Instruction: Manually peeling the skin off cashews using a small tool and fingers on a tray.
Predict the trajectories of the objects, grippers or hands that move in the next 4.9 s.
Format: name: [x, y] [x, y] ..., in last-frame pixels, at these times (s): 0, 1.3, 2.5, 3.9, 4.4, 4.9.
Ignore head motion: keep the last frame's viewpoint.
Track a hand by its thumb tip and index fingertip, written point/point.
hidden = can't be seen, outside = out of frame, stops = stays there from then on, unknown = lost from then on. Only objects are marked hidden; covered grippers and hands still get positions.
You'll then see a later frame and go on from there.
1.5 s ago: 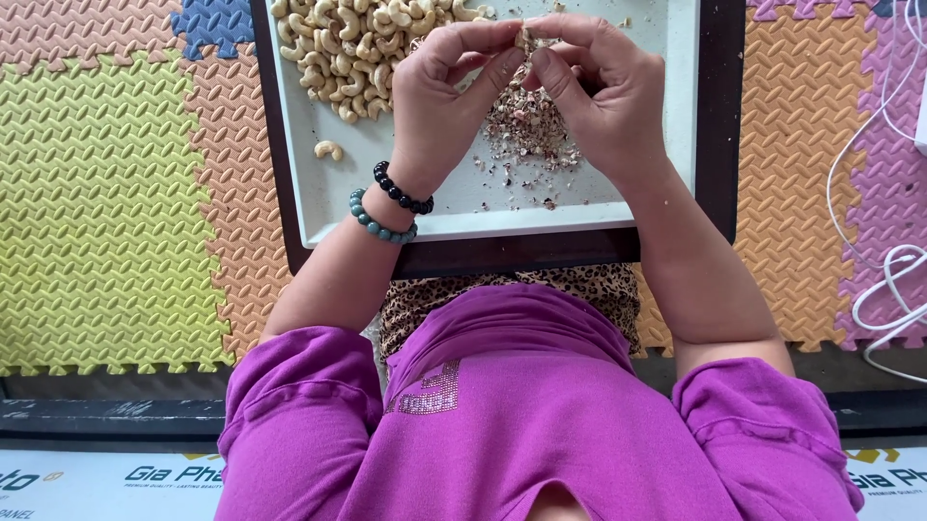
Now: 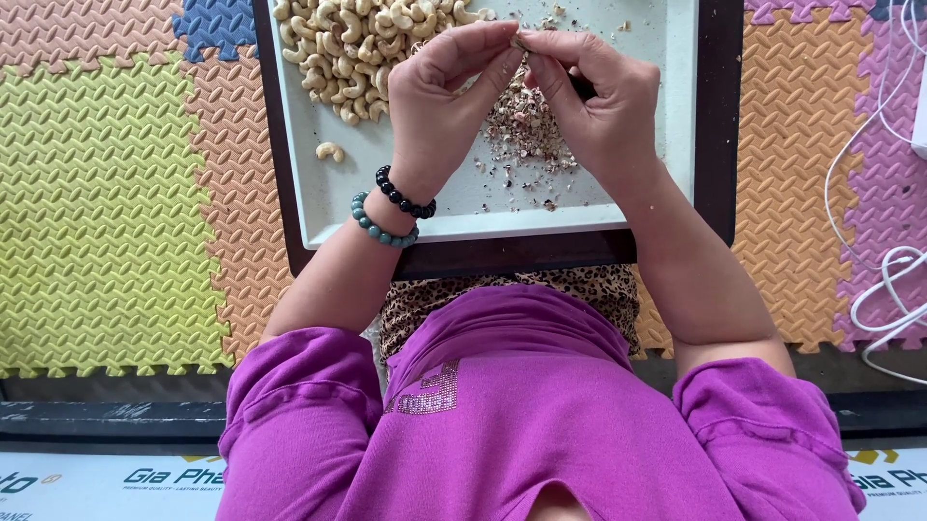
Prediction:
small black-handled peeling knife: [581, 85] [582, 82] outside [583, 41] [580, 43] [598, 33]
cashew nut: hidden hidden outside [520, 29] [516, 21] [517, 13]
left hand: [516, 67]/[508, 31] [506, 54]/[518, 22] [477, 42]/outside [512, 44]/[514, 6] [508, 41]/[514, 7] [507, 39]/outside
right hand: [526, 63]/[526, 41] [526, 64]/[525, 37] outside [523, 41]/outside [540, 34]/outside [552, 22]/outside

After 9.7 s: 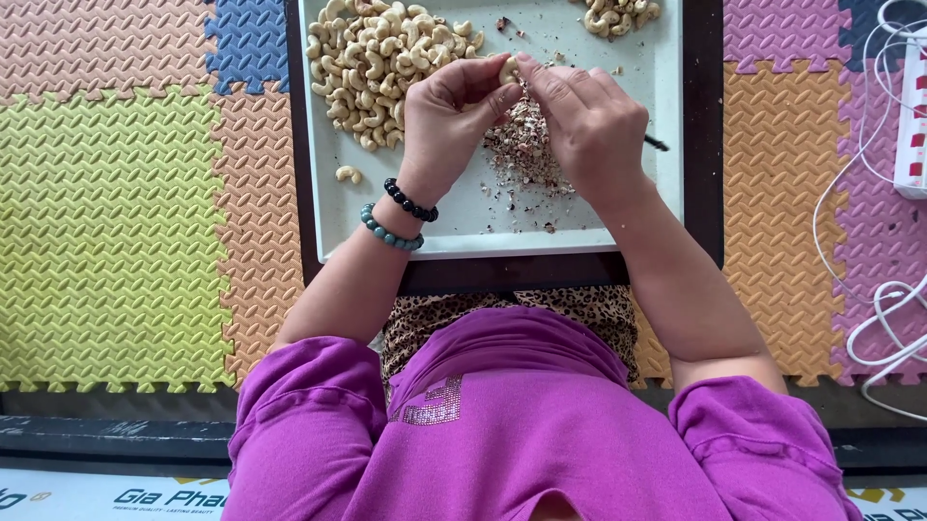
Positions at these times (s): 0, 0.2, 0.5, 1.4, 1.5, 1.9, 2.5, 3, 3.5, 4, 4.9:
small black-handled peeling knife: [587, 113] [572, 109] [569, 112] [568, 110] [570, 113] [571, 111] [570, 112] [584, 108] [572, 104] [573, 110] [581, 113]
left hand: [514, 98]/[509, 63] [512, 93]/[508, 55] [513, 96]/[510, 55] [499, 78]/[506, 56] [495, 74]/[501, 47] [493, 77]/[509, 45] [499, 79]/[516, 61] [507, 87]/[519, 62] [506, 80]/[508, 52] [502, 77]/[510, 51] [513, 96]/[514, 64]
right hand: [537, 83]/[526, 59] [530, 94]/[529, 48] [522, 102]/[523, 56] [529, 94]/[522, 62] [527, 99]/[518, 68] [526, 100]/[522, 63] [523, 104]/[520, 63] [531, 84]/[519, 54] [531, 86]/[519, 64] stops

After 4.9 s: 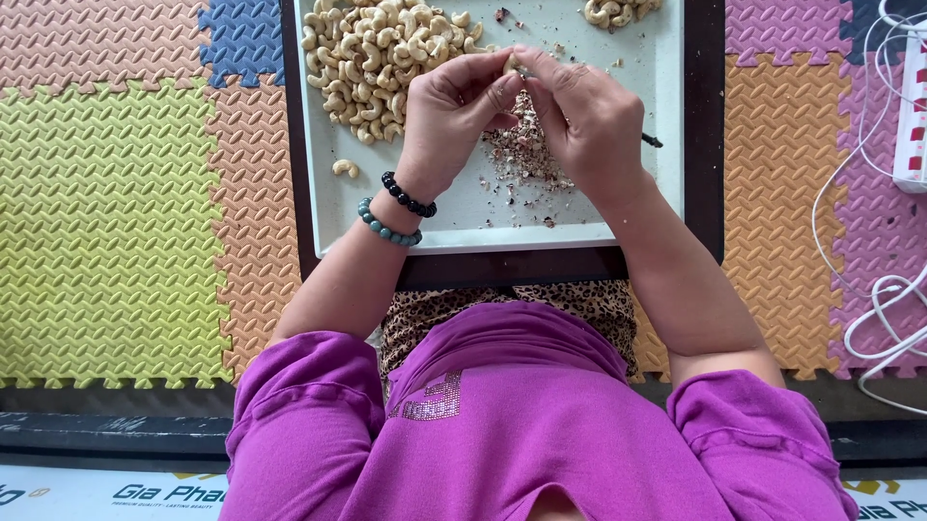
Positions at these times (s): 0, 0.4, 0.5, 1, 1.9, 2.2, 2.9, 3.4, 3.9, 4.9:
small black-handled peeling knife: [582, 106] [571, 102] [570, 101] [580, 102] [570, 107] [573, 108] [650, 18] [596, 35] [585, 84] [567, 97]
cashew nut: [513, 62] [514, 60] [514, 61] [516, 64] [513, 70] [511, 74] hidden hidden hidden outside
cashew nut: hidden hidden hidden hidden hidden hidden hidden [551, 32] [507, 68] [516, 72]
left hand: [513, 88]/[514, 56] [513, 86]/[511, 46] [512, 87]/[510, 46] [520, 91]/[511, 61] [508, 84]/[501, 78] [512, 87]/[505, 86] [439, 38]/[437, 38] [506, 79]/[509, 40] [499, 72]/[508, 43] [496, 79]/[510, 48]
right hand: [525, 81]/[521, 48] [526, 89]/[527, 44] [525, 90]/[526, 46] [539, 71]/[533, 46] [525, 87]/[518, 60] [529, 78]/[522, 59] [620, 8]/[631, 3] [551, 41]/outside [532, 71]/[531, 31] [523, 80]/[516, 52]

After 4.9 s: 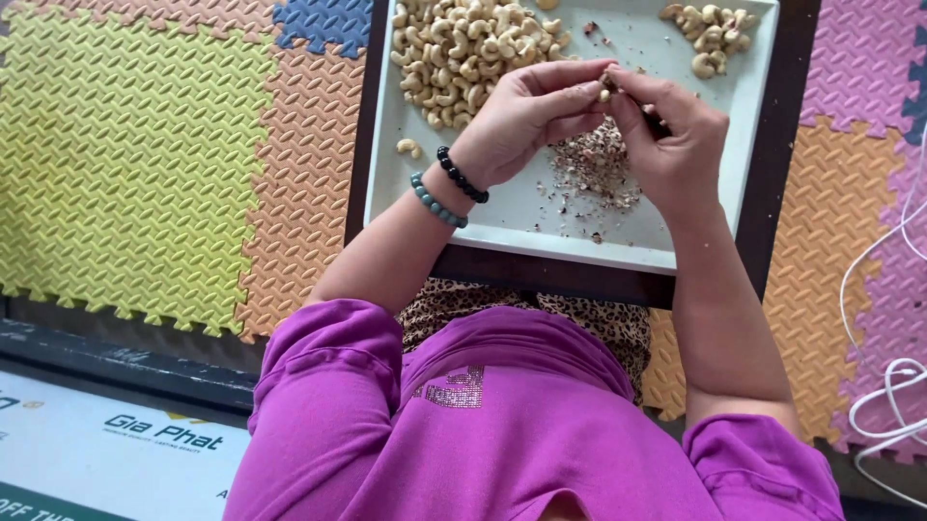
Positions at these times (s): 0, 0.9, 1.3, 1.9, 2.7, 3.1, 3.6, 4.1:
left hand: [585, 93]/[604, 66] [598, 106]/[611, 68] [591, 99]/[608, 67] [586, 90]/[606, 65] [600, 105]/[607, 63] [598, 100]/[606, 62] [601, 112]/[609, 67] [597, 113]/[605, 75]

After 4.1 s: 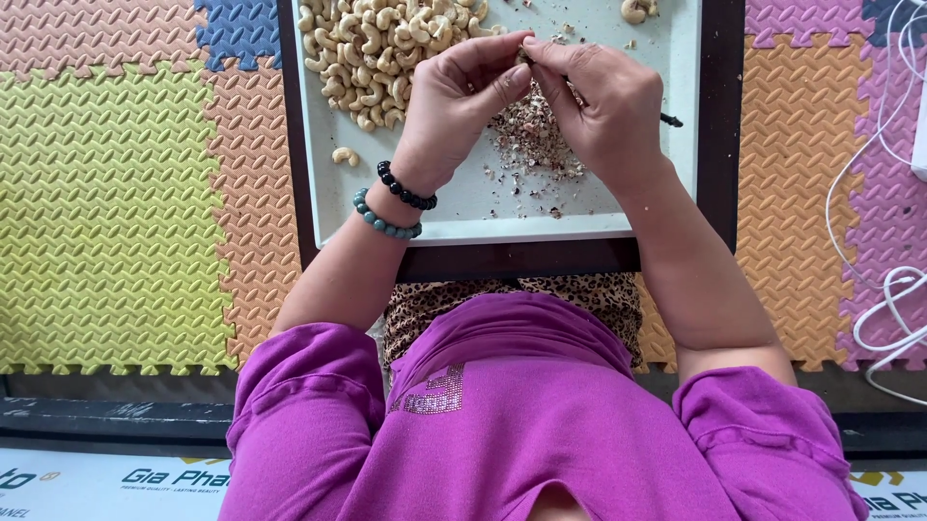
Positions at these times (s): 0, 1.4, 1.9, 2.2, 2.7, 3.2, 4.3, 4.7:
small black-handled peeling knife: [582, 93] [592, 94] [584, 83] [589, 91] [589, 90] outside [580, 40] [586, 55]
left hand: [523, 81]/[523, 38] [508, 61]/[518, 33] [494, 50]/[514, 40] [495, 50]/[518, 55] [499, 42]/[510, 55] [428, 2]/outside [509, 53]/[511, 23] [506, 54]/outside
right hand: [531, 64]/[528, 44] [539, 58]/[533, 37] [540, 61]/[541, 26] [546, 47]/[537, 28] [541, 71]/[531, 40] outside [539, 44]/outside [545, 47]/outside

